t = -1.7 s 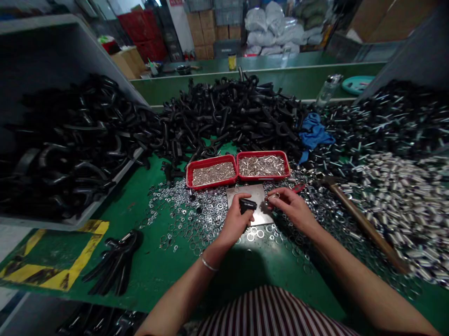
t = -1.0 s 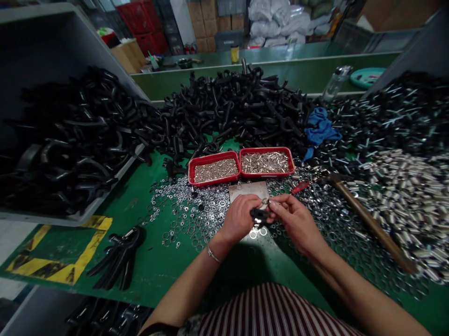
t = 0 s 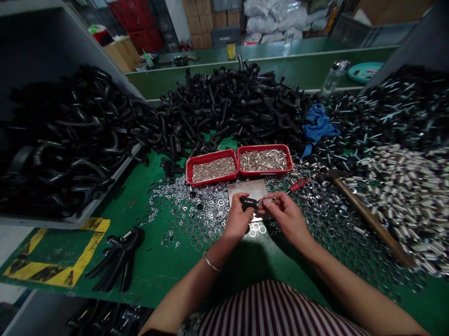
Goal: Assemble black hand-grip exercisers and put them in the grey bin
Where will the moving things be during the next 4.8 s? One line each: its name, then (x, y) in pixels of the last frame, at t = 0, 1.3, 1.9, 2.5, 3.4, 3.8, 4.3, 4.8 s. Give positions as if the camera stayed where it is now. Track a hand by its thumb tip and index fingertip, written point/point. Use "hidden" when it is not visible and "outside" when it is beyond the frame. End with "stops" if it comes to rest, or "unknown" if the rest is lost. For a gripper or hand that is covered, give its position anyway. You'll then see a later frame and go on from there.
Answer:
black hand-grip handle with spring: (250, 203) (249, 195) (249, 195) (253, 193) (248, 194) (248, 196) (251, 199) (258, 195)
adjusting screw with black knob: hidden hidden hidden hidden hidden (307, 155) (262, 186) (257, 189)
left hand: (254, 207)/(247, 195) (249, 177)/(251, 179) (245, 178)/(247, 181) (251, 180)/(253, 182) (243, 174)/(247, 177) (245, 175)/(248, 178) (251, 178)/(255, 182) (252, 179)/(254, 183)
right hand: (265, 201)/(267, 199) (267, 231)/(267, 234) (265, 230)/(265, 235) (259, 188)/(257, 187) (330, 162)/(334, 163) (312, 160)/(312, 155) (264, 193)/(265, 187) (259, 189)/(261, 199)

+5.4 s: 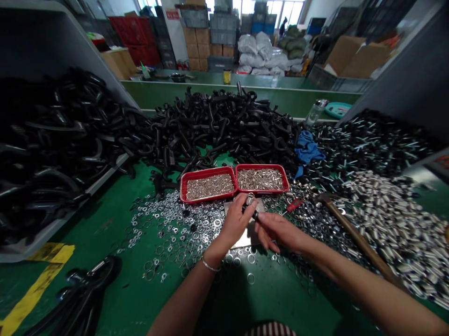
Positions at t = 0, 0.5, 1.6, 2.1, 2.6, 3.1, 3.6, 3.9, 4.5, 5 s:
black hand-grip handle with spring: (254, 222) (253, 217) (248, 225) (248, 225) (248, 225) (250, 227) (247, 223) (247, 223) (259, 237) (257, 234)
wooden-handled hammer: (356, 234) (356, 234) (356, 234) (347, 235) (336, 235) (323, 235) (304, 233) (329, 233) stops
left hand: (255, 202)/(257, 202) (251, 200)/(253, 201) (253, 179)/(253, 180) (253, 178)/(255, 177) (250, 210)/(246, 213) (256, 225)/(249, 210) (253, 238)/(248, 206) (261, 236)/(242, 208) (180, 166)/(182, 163) (186, 148)/(179, 138)
right hand: (259, 214)/(257, 229) (255, 218)/(259, 227) (301, 252)/(288, 252) unknown

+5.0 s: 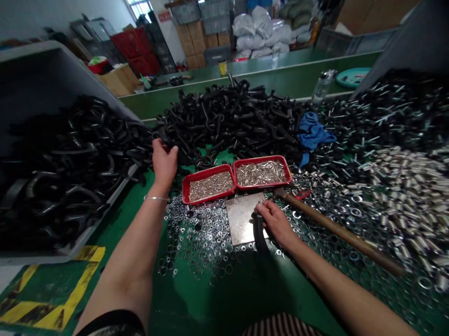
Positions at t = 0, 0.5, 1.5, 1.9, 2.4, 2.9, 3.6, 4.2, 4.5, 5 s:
black hand-grip handle with spring: (259, 231) (274, 238) (263, 234) (261, 243) (251, 231) (251, 231) (251, 231) (251, 229) (252, 228) (254, 227)
black hooked hand-grip handle: (159, 138) (250, 228) (249, 210) (251, 215) (243, 219) (243, 219) (243, 219) (248, 212) (251, 210) (246, 215)
wooden-handled hammer: (333, 227) (333, 227) (333, 227) (333, 227) (333, 227) (333, 227) (333, 227) (330, 226) (334, 226) (314, 239)
left hand: (181, 154)/(174, 145) (249, 205)/(254, 211) (253, 216)/(249, 210) (264, 233)/(252, 221) (246, 174)/(248, 176) (247, 172)/(248, 171) (249, 175)/(249, 175) (246, 216)/(246, 218) (247, 216)/(247, 218) (253, 233)/(250, 215)
right hand: (257, 206)/(261, 214) (264, 208)/(269, 214) (254, 213)/(259, 220) (255, 217)/(257, 221) (260, 172)/(261, 173) (267, 170)/(264, 170) (263, 207)/(265, 210) (295, 207)/(299, 201) (303, 213)/(303, 206) (278, 222)/(284, 225)

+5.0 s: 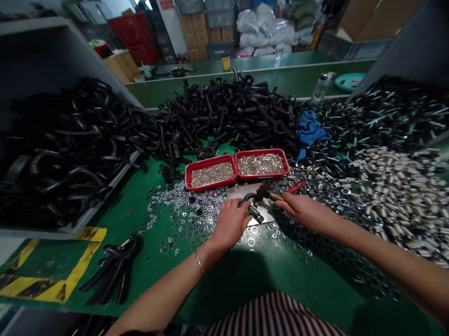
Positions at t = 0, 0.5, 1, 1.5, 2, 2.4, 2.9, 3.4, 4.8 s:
black hand-grip handle with spring: (253, 212) (254, 209) (249, 203) (242, 209) stops
black hooked hand-grip handle: (246, 199) (247, 197) (251, 195) (258, 211) stops
wooden-handled hammer: (309, 215) (311, 215) (339, 233) (337, 216) stops
small red screwdriver: (296, 188) (296, 188) (296, 188) (292, 181) (286, 171) (264, 179) (256, 189) (269, 181) (285, 187)
left hand: (253, 215)/(250, 199) (252, 213)/(239, 185) (253, 205)/(249, 189) (244, 211)/(241, 201) (246, 209)/(241, 200) (249, 210)/(241, 199) (249, 211)/(241, 199) (248, 210)/(241, 200) (228, 191)/(229, 185)
right hand: (276, 204)/(281, 208) (277, 201)/(282, 211) (313, 203)/(316, 210) (286, 182)/(299, 185) (277, 173)/(275, 175) (255, 181)/(256, 185) (246, 190)/(250, 191) (259, 182)/(260, 183) (282, 186)/(283, 182)

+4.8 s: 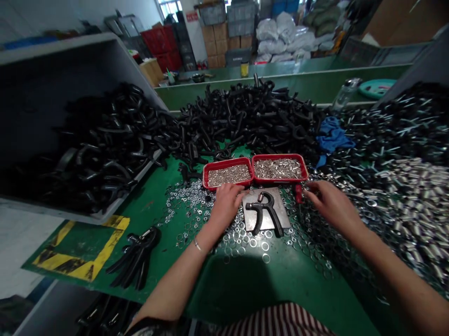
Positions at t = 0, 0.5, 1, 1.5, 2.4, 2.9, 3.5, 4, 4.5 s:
black hand-grip handle with spring: (258, 213) (258, 213) (258, 213) (260, 212) (260, 214) (266, 206) (265, 209) stops
wooden-handled hammer: (363, 233) (363, 233) (363, 233) (363, 233) (363, 233) (363, 233) (370, 236) (372, 238) (406, 253)
left hand: (244, 194)/(245, 187) (223, 175)/(223, 175) (227, 173)/(228, 174) (262, 203)/(260, 205) (261, 205)/(258, 207) (264, 207)/(262, 208) (266, 205)/(265, 207) (267, 206)/(263, 209) (268, 215)/(265, 200)
right hand: (300, 192)/(300, 189) (238, 170)/(239, 172) (250, 171)/(249, 172) (283, 196)/(283, 198) (267, 201)/(267, 207) (270, 211)/(268, 213) (353, 221)/(350, 212) (353, 222)/(350, 214) (372, 218)/(363, 223)

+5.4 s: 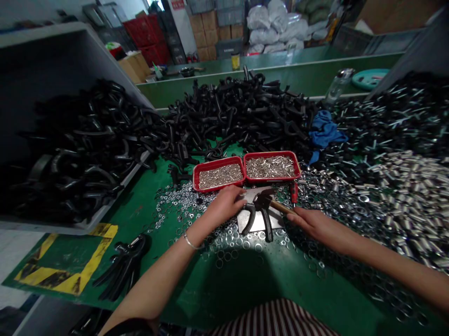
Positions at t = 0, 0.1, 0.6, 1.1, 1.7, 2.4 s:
wooden-handled hammer: (305, 225) (303, 222) (318, 245) (314, 236) (315, 235) (311, 229)
left hand: (244, 197)/(244, 191) (225, 177)/(228, 175) (213, 173)/(212, 172) (212, 167)/(213, 168) (261, 189)/(261, 191) (262, 191)/(260, 193)
right hand: (288, 217)/(296, 226) (292, 215)/(295, 228) (306, 228)/(300, 234) (298, 219)/(298, 226) stops

